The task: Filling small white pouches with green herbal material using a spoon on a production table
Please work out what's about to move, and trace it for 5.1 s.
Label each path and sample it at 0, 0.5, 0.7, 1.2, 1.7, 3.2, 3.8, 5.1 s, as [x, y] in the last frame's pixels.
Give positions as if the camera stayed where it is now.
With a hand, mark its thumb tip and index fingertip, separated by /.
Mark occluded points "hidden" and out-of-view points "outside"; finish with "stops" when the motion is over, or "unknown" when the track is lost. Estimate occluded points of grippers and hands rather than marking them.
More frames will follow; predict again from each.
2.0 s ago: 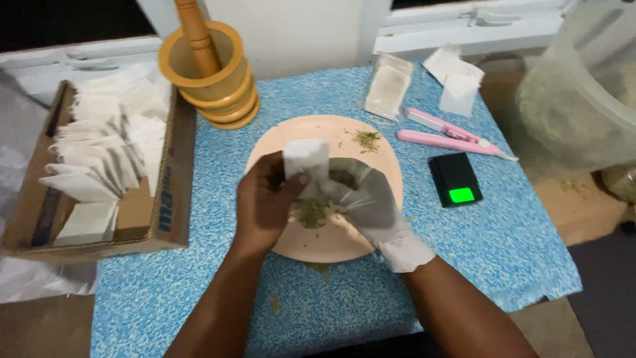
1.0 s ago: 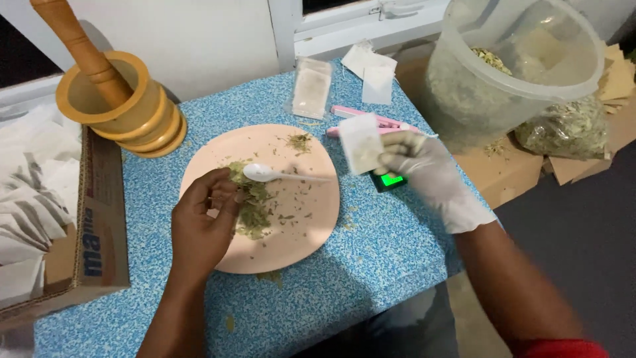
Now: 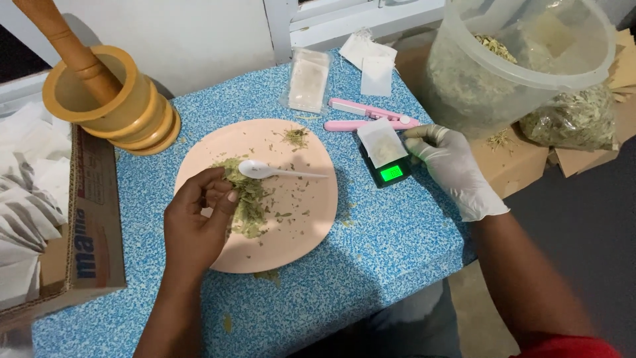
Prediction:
filled white pouch: [382, 142] [382, 142] [382, 142] [382, 142] [382, 142] [382, 142] [381, 144] [278, 139]
right hand: [404, 145]/[404, 136] [416, 139]/[414, 133] [416, 139]/[415, 132] [416, 139]/[415, 132] [410, 141]/[409, 134] [406, 144]/[407, 134] [400, 145]/[405, 136] [303, 145]/[304, 136]

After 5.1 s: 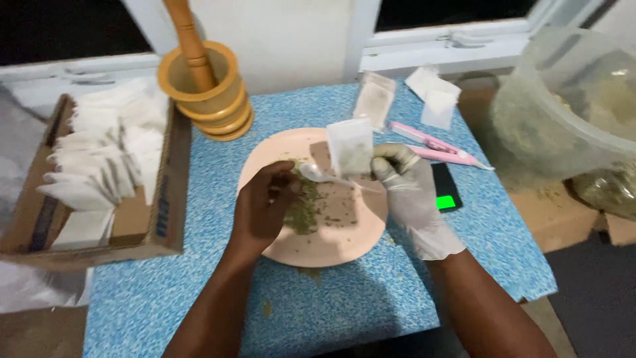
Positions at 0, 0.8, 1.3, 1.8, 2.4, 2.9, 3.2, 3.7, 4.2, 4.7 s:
filled white pouch: [350, 148] [238, 166] [43, 189] [84, 193] [84, 197] [80, 196] [75, 193] [66, 199] stops
left hand: [293, 185]/[290, 164] [223, 164]/[220, 150] [23, 184]/[28, 163] [47, 204]/[60, 194] [37, 202]/[39, 189] [41, 198]/[41, 180] [46, 191]/[36, 175] [164, 170]/[158, 147] [280, 168]/[278, 155] [278, 166]/[277, 156]
right hand: [371, 158]/[372, 151] [281, 181]/[282, 167] [294, 187]/[292, 176] [294, 189]/[293, 177] [296, 187]/[294, 176] [296, 187]/[295, 176] [295, 187]/[295, 175] [297, 179]/[296, 165] [312, 168]/[309, 158] [350, 135]/[349, 134]

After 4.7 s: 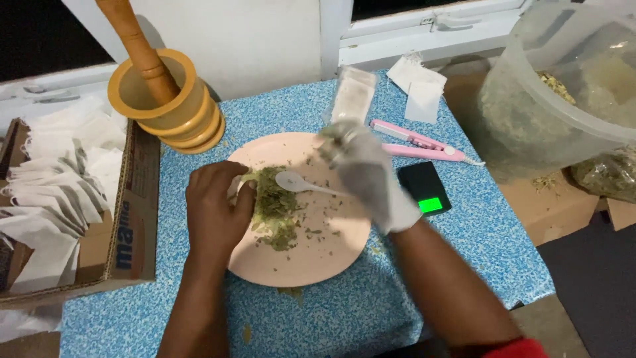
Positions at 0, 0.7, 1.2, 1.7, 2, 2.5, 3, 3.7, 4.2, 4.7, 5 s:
clear plastic packet of pouches: [353, 96] [350, 95] [342, 95] [302, 175] [277, 170] [259, 170] [268, 175] [270, 199] [270, 215] stops
left hand: [248, 181]/[247, 170] [236, 182]/[240, 170] [244, 178]/[246, 163] [285, 200]/[268, 161] [254, 187]/[230, 161] [241, 178]/[229, 165] [244, 187]/[239, 171] [276, 220]/[270, 186] [257, 237]/[258, 212] [255, 239]/[249, 213] [260, 242]/[255, 218]
right hand: [323, 142]/[323, 140] [353, 114]/[350, 112] [368, 78]/[361, 83] [357, 143]/[349, 144] [339, 153]/[329, 137] [300, 170]/[295, 153] [307, 177]/[303, 159] [296, 205]/[289, 167] [299, 231]/[292, 192] [300, 226]/[295, 187] [291, 225]/[289, 195]

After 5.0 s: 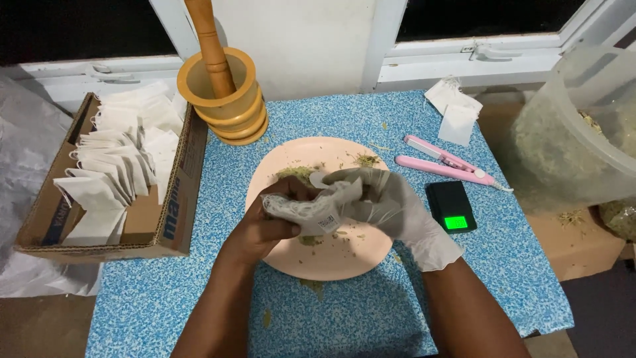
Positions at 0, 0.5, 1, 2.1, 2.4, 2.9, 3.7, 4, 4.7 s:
clear plastic packet of pouches: [313, 207] [314, 185] [307, 181] [288, 165] [290, 166] [306, 159] [370, 110] [372, 112] [374, 115]
small stack of empty pouches: hidden [357, 170] [361, 167] [418, 97] [420, 117] [420, 102] hidden hidden [418, 120]
left hand: [302, 227]/[299, 204] [300, 200]/[303, 173] [292, 190]/[291, 166] [269, 179]/[263, 153] [269, 182]/[263, 149] [287, 182]/[272, 149] [291, 181]/[278, 148] stops
right hand: [330, 216]/[330, 190] [336, 186]/[343, 170] [347, 184]/[348, 165] [432, 109]/[434, 98] [443, 125]/[437, 116] [365, 131]/[360, 94] [393, 121]/[381, 119] [390, 128]/[378, 121] [422, 119]/[421, 105]

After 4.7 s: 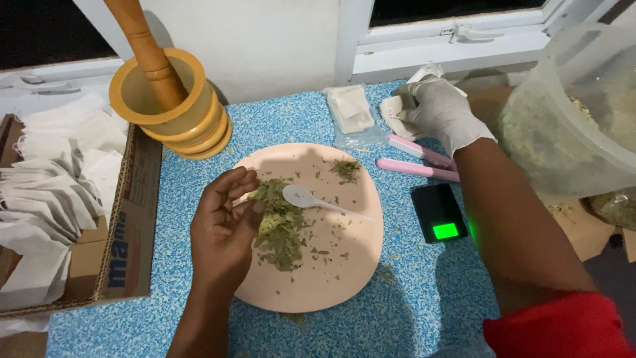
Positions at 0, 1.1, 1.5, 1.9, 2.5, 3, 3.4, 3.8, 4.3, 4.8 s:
empty white pouch: hidden [439, 93] [390, 106] [274, 206] [281, 218] [281, 221] stops
left hand: [256, 208]/[240, 172] [258, 203]/[248, 173] [262, 206]/[255, 178] [277, 208]/[253, 171] [269, 206]/[267, 192] [272, 207]/[262, 187] [268, 208]/[263, 191] [269, 207]/[262, 189] [272, 206]/[274, 191] [271, 203]/[277, 186]
right hand: [403, 114]/[400, 98] [462, 70]/[444, 65] [422, 88]/[413, 87] [294, 199]/[288, 187] [286, 214]/[290, 192] [292, 210]/[293, 194] [288, 208]/[293, 193] [282, 208]/[286, 191] [279, 216]/[285, 206] [283, 221]/[284, 213]

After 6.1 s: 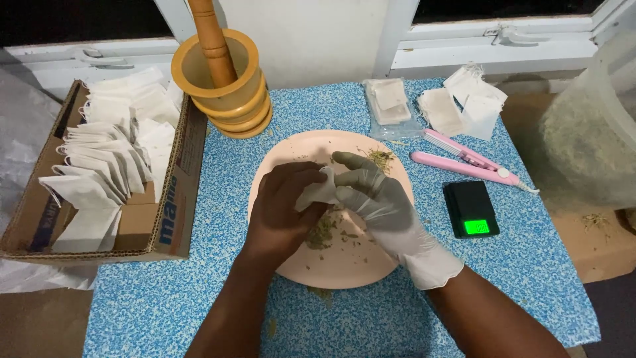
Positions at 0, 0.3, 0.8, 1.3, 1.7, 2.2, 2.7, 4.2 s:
white plastic spoon: hidden hidden hidden hidden hidden [347, 186] [351, 198] [367, 210]
empty white pouch: [319, 191] [321, 193] [317, 193] [318, 194] [312, 186] [271, 171] stops
pile of green herbs: [322, 232] [322, 232] [322, 232] [322, 232] [322, 232] [322, 232] [322, 232] [287, 209]
left hand: [324, 200]/[322, 175] [335, 212]/[329, 179] [328, 203]/[324, 172] [327, 201]/[324, 166] [317, 199]/[311, 162] [284, 177]/[273, 143] [278, 174]/[269, 142] [279, 174]/[269, 144]
right hand: [331, 189]/[328, 182] [335, 186]/[333, 185] [332, 189]/[328, 192] [332, 191]/[330, 191] [342, 180]/[339, 168] [361, 199]/[371, 192] [373, 209]/[377, 203] [388, 209]/[395, 200]

